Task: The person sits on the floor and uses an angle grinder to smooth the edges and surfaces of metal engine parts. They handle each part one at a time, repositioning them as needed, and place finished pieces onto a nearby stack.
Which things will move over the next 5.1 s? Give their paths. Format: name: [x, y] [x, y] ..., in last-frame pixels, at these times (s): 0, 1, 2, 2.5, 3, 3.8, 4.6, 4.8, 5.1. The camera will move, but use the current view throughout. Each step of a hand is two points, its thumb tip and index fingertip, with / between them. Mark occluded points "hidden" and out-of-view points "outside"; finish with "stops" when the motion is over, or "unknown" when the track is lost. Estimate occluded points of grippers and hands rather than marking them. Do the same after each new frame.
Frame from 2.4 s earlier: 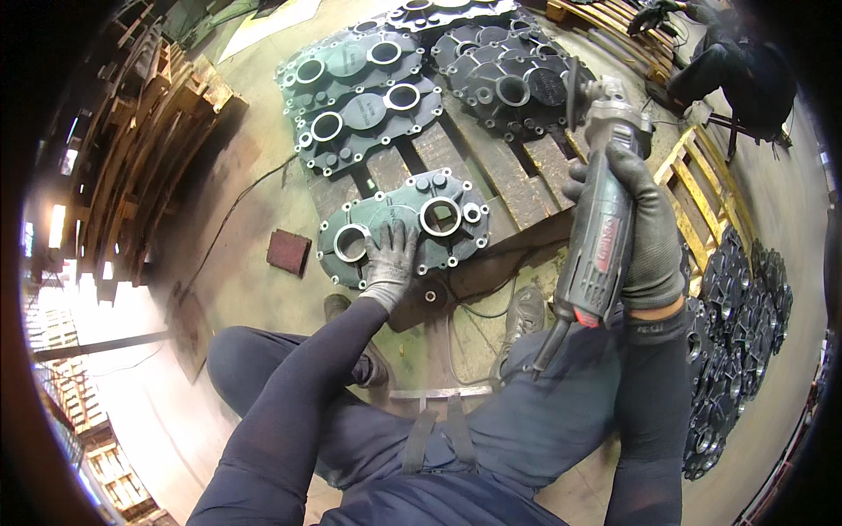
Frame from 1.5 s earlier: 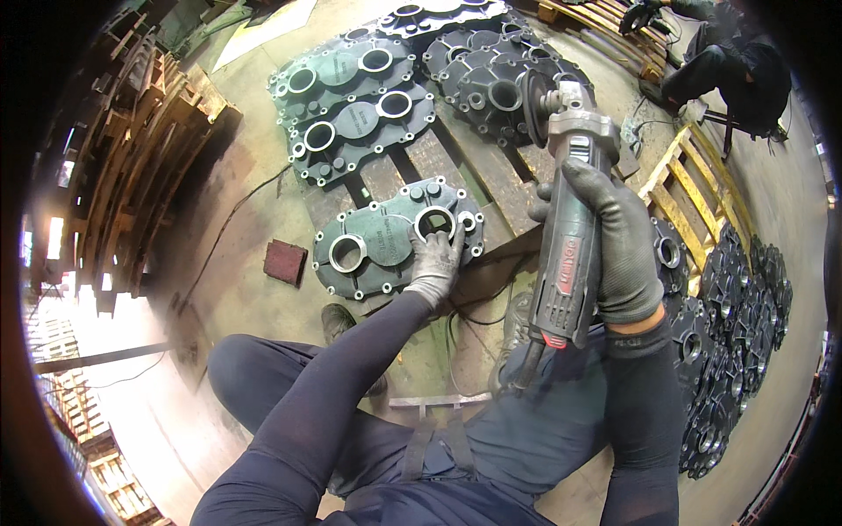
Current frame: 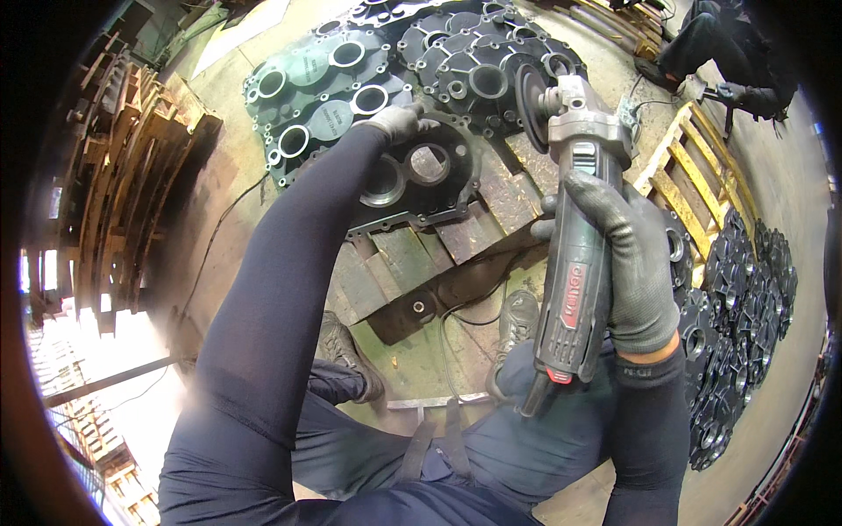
angle grinder: [579, 237] [556, 225] [562, 223] [515, 235] [472, 257] [492, 245] [478, 230] [479, 240] [479, 236]
oval metal gearbox cover: [399, 175] [397, 184] [353, 246] stops
left hand: [435, 126]/[418, 116] [429, 206]/[416, 200] [380, 204]/[372, 193] [253, 148]/[273, 140] [155, 194]/[165, 180] [147, 169]/[170, 158] [178, 163]/[200, 161] [175, 162]/[197, 161] [166, 177]/[192, 172]
right hand: [581, 179]/[561, 192] [550, 190]/[543, 189] [568, 163]/[535, 170] [496, 202]/[499, 198] [450, 238]/[452, 223] [460, 229]/[477, 219] [445, 213]/[463, 211] [450, 218]/[465, 219] [451, 215]/[466, 218]

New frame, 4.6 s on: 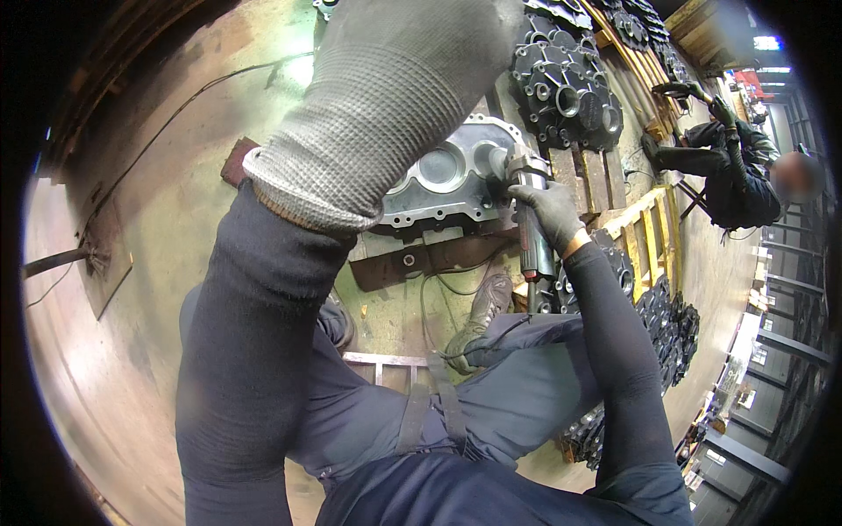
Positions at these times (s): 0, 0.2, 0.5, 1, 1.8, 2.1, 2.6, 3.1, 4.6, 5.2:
angle grinder: [530, 214] [529, 223] [526, 220] [521, 202] [504, 201] [496, 199] [478, 206] [460, 204] [464, 189] [472, 193]
left hand: outside/[499, 3] outside/[500, 1] outside/[515, 11] [516, 6]/[493, 17] [506, 19]/[478, 25] [501, 4]/[470, 13] outside/[442, 0] outside unknown
right hand: [513, 188]/[517, 192] [516, 195]/[517, 200] [514, 192]/[515, 199] [504, 175]/[510, 178] [479, 177]/[484, 174] [466, 173]/[475, 166] [441, 188]/[452, 166] [424, 184]/[438, 171] [477, 210]/[470, 172] [483, 214]/[482, 180]

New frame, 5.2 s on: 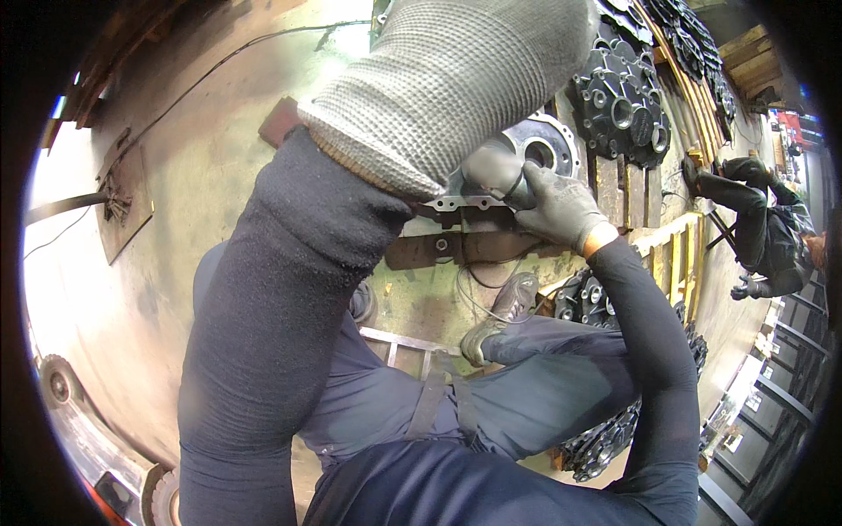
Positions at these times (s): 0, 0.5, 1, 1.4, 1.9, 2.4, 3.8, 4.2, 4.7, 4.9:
angle grinder: [518, 188] [533, 202] [564, 198] [565, 197] [592, 206] [587, 204] [576, 202] [574, 188] [543, 157] [519, 150]
left hand: outside/[556, 10] [628, 27]/[587, 24] [622, 53]/[594, 46] [633, 56]/[607, 52] [630, 63]/[607, 53] [655, 67]/[629, 60] [625, 42]/[601, 33] [631, 37]/[608, 35] outside/[586, 1] outside
right hand: [526, 211]/[530, 177] [546, 228]/[547, 188] [567, 217]/[570, 179] [570, 219]/[575, 181] [594, 226]/[601, 189] [577, 207]/[586, 193] [565, 198]/[583, 200] [559, 178]/[580, 179] [524, 160]/[549, 151] [501, 159]/[527, 149]

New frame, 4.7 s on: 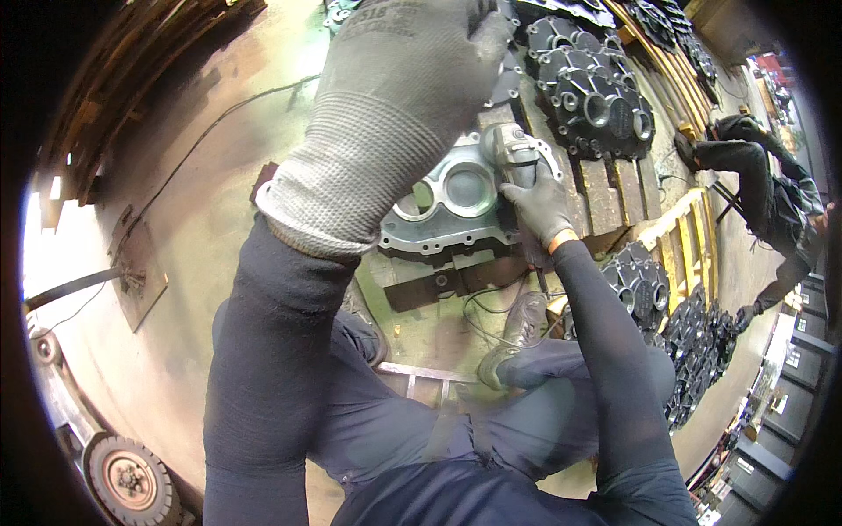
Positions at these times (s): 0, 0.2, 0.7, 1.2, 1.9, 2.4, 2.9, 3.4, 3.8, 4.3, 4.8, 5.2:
angle grinder: [524, 178] [498, 176] [439, 185] hidden hidden [532, 241] [433, 277] [409, 266] [432, 290] [487, 285] [517, 282] [511, 290]
left hand: [511, 12]/[493, 24] outside/[469, 11] outside [484, 51]/[464, 45] [536, 27]/[500, 22] outside outside outside outside outside outside/[517, 5] [548, 13]/[537, 19]
right hand: [505, 186]/[530, 170] [481, 190]/[507, 173] [428, 205]/[450, 178] [447, 238]/[449, 219] [545, 183]/[543, 165] [523, 239]/[524, 220] [417, 295]/[431, 253] [392, 279]/[410, 247] [419, 303]/[435, 269] [474, 297]/[494, 273] [502, 288]/[523, 270] [497, 298]/[519, 282]

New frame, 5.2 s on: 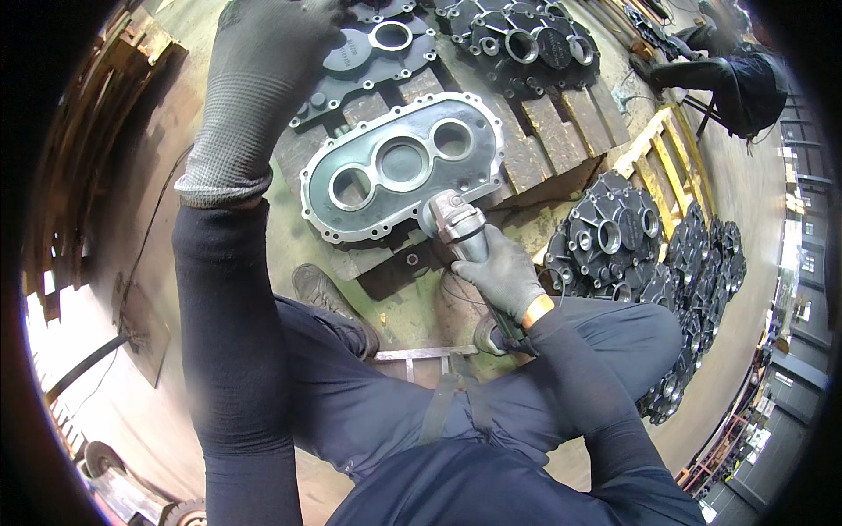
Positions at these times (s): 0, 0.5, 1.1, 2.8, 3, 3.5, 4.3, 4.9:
angle grinder: [474, 252] [501, 238] [511, 210] [645, 186] [635, 190] [626, 196] [538, 208] [511, 179]
left hand: outside outside outside [403, 217]/[397, 177] [403, 225]/[399, 176] [397, 200]/[387, 177] [390, 161]/[371, 125] [375, 161]/[371, 120]
right hand: [460, 265]/[482, 243] [487, 251]/[510, 234] [496, 212]/[522, 202] [690, 146]/[646, 131] [682, 145]/[642, 125] [665, 143]/[625, 131] [529, 172]/[522, 181] [495, 140]/[499, 137]

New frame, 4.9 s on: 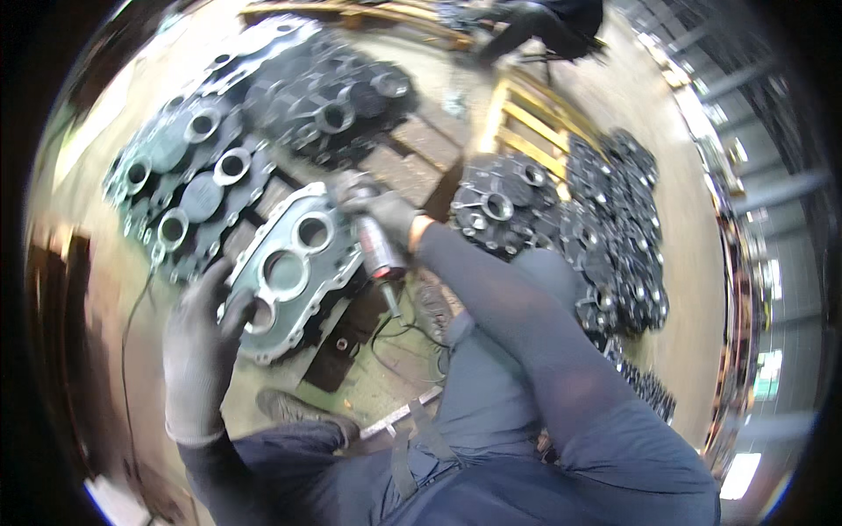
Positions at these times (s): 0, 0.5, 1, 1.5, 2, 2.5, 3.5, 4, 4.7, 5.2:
angle grinder: [372, 234] [281, 230] [296, 189] [343, 161] [277, 137] [272, 152] [244, 190] [317, 160] [388, 156] [402, 150]
metal folding stool with straps: [409, 426] [409, 426] [382, 449] [358, 431] [251, 451] [255, 465] stops
left hand: [236, 297]/[221, 266] [248, 308]/[245, 304] [367, 402]/[362, 404] [380, 409]/[375, 412] [302, 409]/[300, 413] [258, 368]/[263, 373] [178, 234]/[183, 232] [181, 266]/[188, 266] [197, 286]/[204, 286] [200, 287]/[204, 286]
right hand: [340, 211]/[346, 204] [255, 201]/[273, 179] [288, 125]/[298, 117] [294, 103]/[302, 116] [280, 91]/[316, 101] [307, 112]/[330, 119] [237, 128]/[288, 125] [369, 86]/[401, 69] [461, 96]/[479, 92] [472, 93]/[470, 84]

